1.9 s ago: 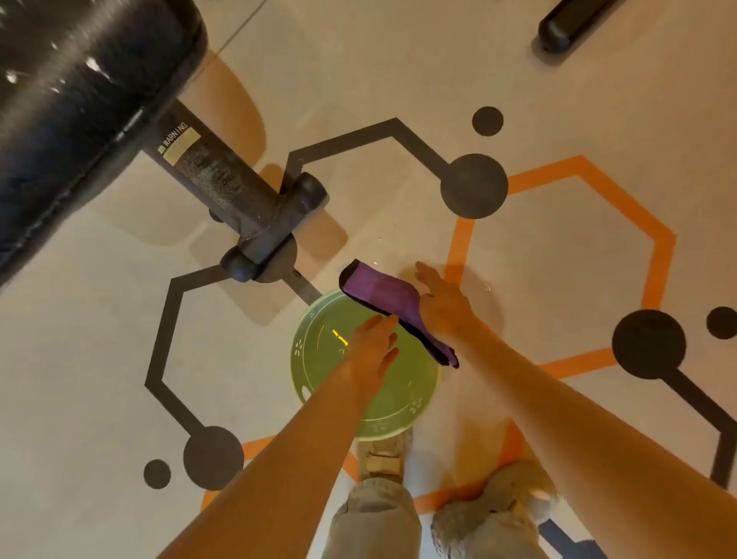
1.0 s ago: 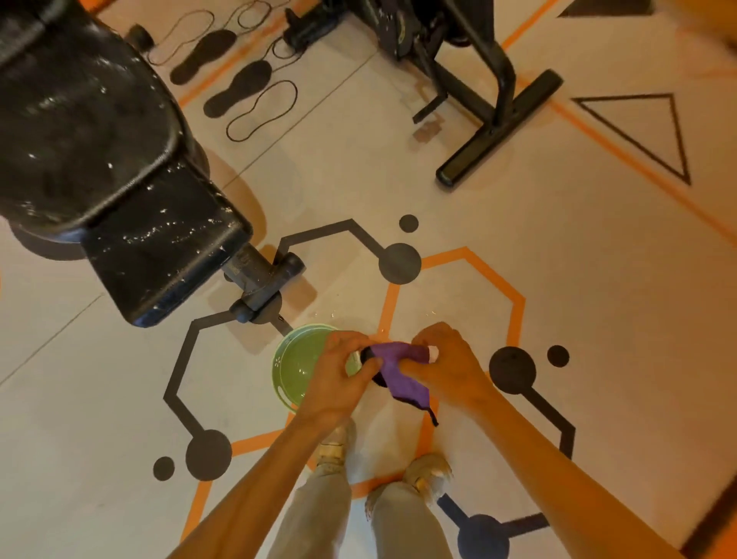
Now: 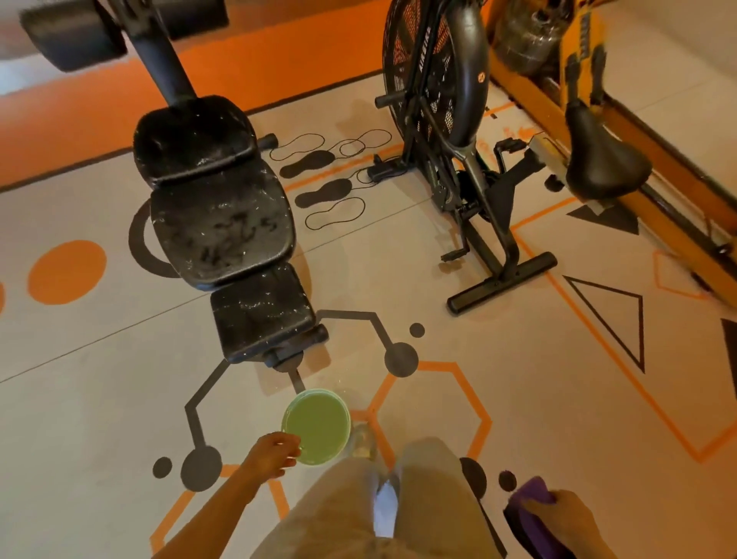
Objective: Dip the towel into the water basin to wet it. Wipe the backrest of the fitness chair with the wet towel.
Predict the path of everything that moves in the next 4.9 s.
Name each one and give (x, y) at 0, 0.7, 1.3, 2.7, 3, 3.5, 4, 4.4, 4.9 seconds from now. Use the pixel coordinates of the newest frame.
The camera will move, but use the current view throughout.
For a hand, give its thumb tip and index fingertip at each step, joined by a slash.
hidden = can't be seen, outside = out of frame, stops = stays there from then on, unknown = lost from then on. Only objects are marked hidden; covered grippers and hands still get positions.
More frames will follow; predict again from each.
purple towel with black trim: (534, 515) (468, 234) (435, 167) (218, 89) (211, 100) (210, 103) (210, 106) (207, 105) (198, 98)
left hand: (297, 444)/(295, 450) (343, 369)/(346, 374) (289, 192)/(292, 188) (207, 107)/(203, 106) (204, 113)/(195, 109) (200, 118)/(189, 116) (200, 118)/(189, 117) (200, 117)/(189, 116) (185, 127)/(168, 127)
right hand: (521, 502)/(540, 514) (460, 222)/(468, 229) (429, 165)/(439, 171) (211, 75)/(216, 81) (207, 86)/(211, 88) (207, 106)/(205, 96) (213, 109)/(207, 100) (205, 108)/(200, 95) (199, 98)/(195, 90)

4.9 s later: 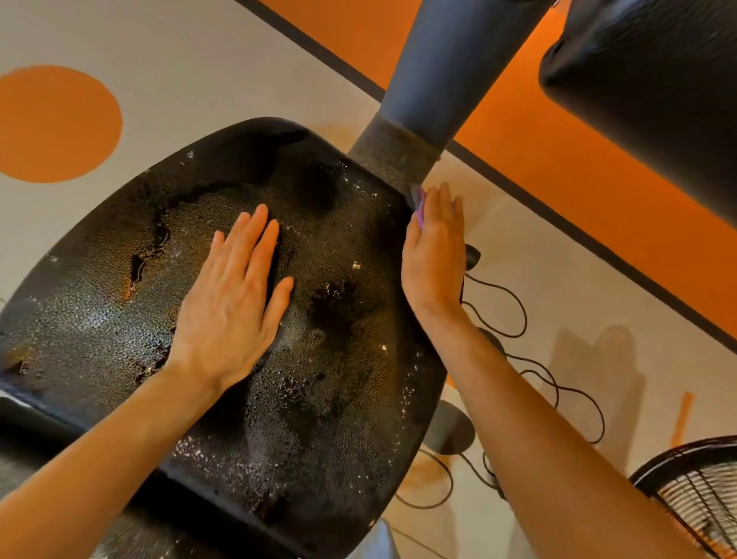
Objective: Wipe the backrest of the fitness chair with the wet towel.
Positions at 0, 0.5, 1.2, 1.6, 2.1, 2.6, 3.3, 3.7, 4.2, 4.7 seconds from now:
purple towel with black trim: (419, 207) (391, 255) (382, 204) (364, 197) (381, 244) (298, 169) (302, 209) (288, 160) (245, 107) (262, 183)
left hand: (288, 276)/(266, 221) (286, 274)/(265, 218) (290, 274)/(268, 219) (288, 275)/(267, 219) (290, 274)/(268, 220) (290, 275)/(268, 222) (212, 317)/(163, 267) stops
right hand: (417, 214)/(436, 184) (394, 280)/(403, 243) (384, 223)/(384, 182) (368, 215)/(365, 174) (382, 254)/(383, 218) (310, 181)/(309, 152) (306, 214)/(302, 182) (292, 168)/(291, 134) (247, 113)/(249, 90) (273, 196)/(263, 154)

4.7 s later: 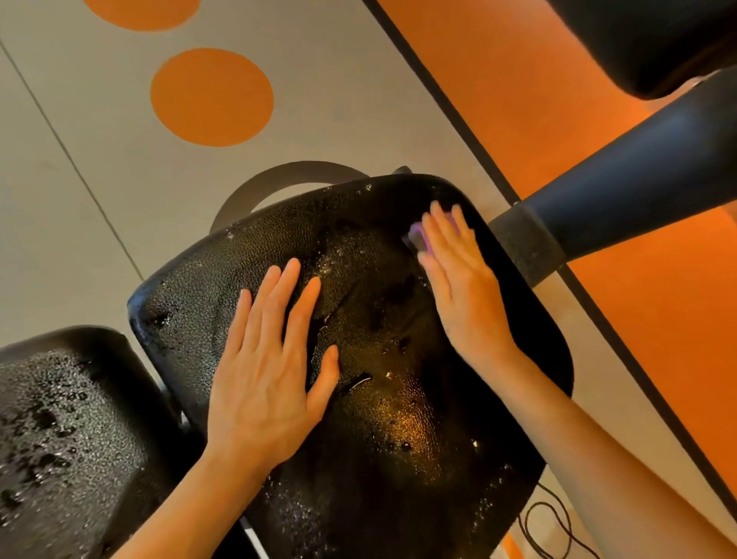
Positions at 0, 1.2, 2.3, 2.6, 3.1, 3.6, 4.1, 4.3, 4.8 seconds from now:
purple towel with black trim: (418, 236) (385, 281) (362, 290) (328, 232) (397, 393) (392, 345) (476, 273) (423, 377) (492, 299)
left hand: (333, 345)/(310, 279) (332, 342)/(309, 277) (332, 342)/(307, 276) (333, 342)/(309, 276) (326, 367)/(291, 300) (326, 367)/(293, 303) (345, 400)/(322, 331) (345, 402)/(321, 331) (343, 402)/(317, 335)
right hand: (425, 253)/(430, 213) (391, 300)/(393, 256) (373, 317)/(369, 267) (340, 253)/(341, 211) (397, 413)/(401, 361) (398, 362)/(407, 318) (476, 291)/(495, 263) (431, 396)/(445, 350) (494, 313)/(513, 286)

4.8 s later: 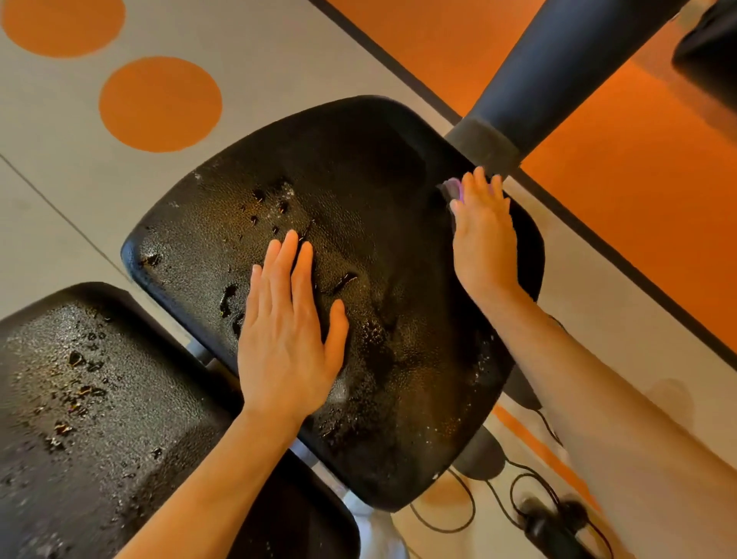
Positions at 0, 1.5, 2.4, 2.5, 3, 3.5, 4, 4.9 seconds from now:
purple towel with black trim: (454, 189) (473, 239) (453, 355) (443, 371) (474, 307) (416, 359) (343, 414) (374, 272)
left hand: (335, 297)/(298, 245) (354, 327)/(323, 271) (354, 326)/(323, 273) (355, 328)/(324, 274) (355, 326)/(323, 274) (282, 347)/(248, 284) stops
right hand: (457, 199)/(470, 173) (482, 256)/(492, 224) (456, 372)/(469, 335) (449, 395)/(455, 351) (482, 323)/(486, 290) (420, 384)/(436, 345) (356, 452)/(360, 392) (379, 288)/(390, 255)

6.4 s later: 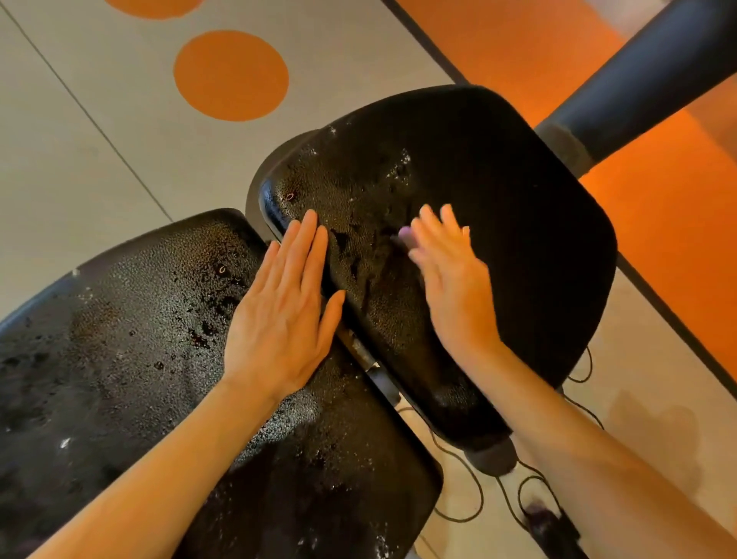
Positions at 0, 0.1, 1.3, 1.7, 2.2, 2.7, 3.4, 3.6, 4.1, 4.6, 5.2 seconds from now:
purple towel with black trim: (408, 236) (445, 181) (387, 124) (364, 97) (370, 170) (373, 108) (339, 223) (337, 202) (308, 149) (278, 195) (293, 220)
left hand: (342, 289)/(318, 227) (342, 289)/(318, 227) (344, 287)/(313, 224) (343, 286)/(312, 223) (344, 285)/(313, 222) (293, 278)/(248, 215) (260, 288)/(208, 229) stops
right hand: (418, 249)/(417, 223) (454, 194)/(462, 172) (394, 136)/(394, 108) (371, 110)/(371, 81) (383, 188)/(377, 155) (383, 115)/(384, 90) (357, 238)/(347, 196) (351, 212)/(346, 175) (319, 167)/(311, 129) (303, 208)/(283, 170) (307, 232)/(290, 205)

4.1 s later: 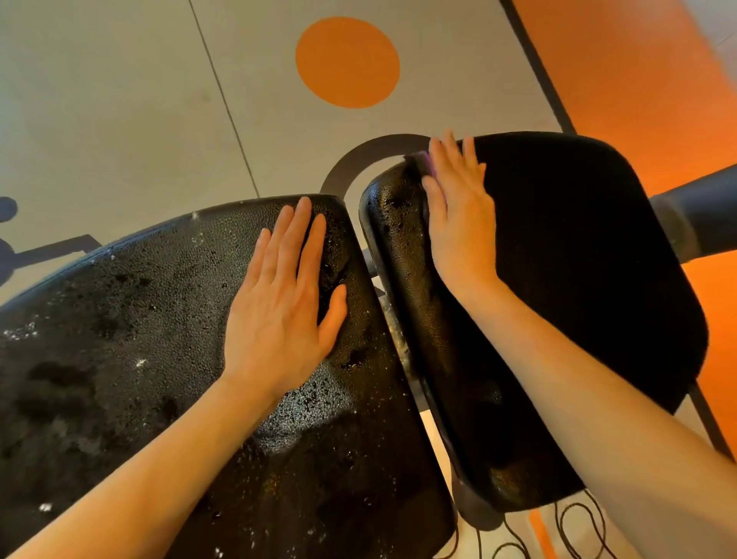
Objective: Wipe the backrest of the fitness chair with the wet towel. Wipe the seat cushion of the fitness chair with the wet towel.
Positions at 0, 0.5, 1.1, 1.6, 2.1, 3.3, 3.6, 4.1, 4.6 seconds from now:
purple towel with black trim: (426, 163) (384, 198) (391, 226) (379, 200) (430, 333) (471, 447) (449, 395) outside (511, 525)
left hand: (344, 278)/(315, 213) (343, 278)/(314, 211) (342, 277)/(315, 211) (342, 278)/(313, 210) (343, 279)/(316, 210) (361, 382)/(344, 310) (364, 385)/(347, 312) (410, 455)/(430, 384) (509, 498)/(551, 465)
right hand: (431, 182)/(434, 145) (403, 217)/(397, 177) (401, 241)/(392, 210) (374, 238)/(363, 214) (423, 367)/(404, 337) (481, 479)/(449, 436) (451, 426)/(432, 390) outside/(584, 537) (556, 537)/(532, 498)

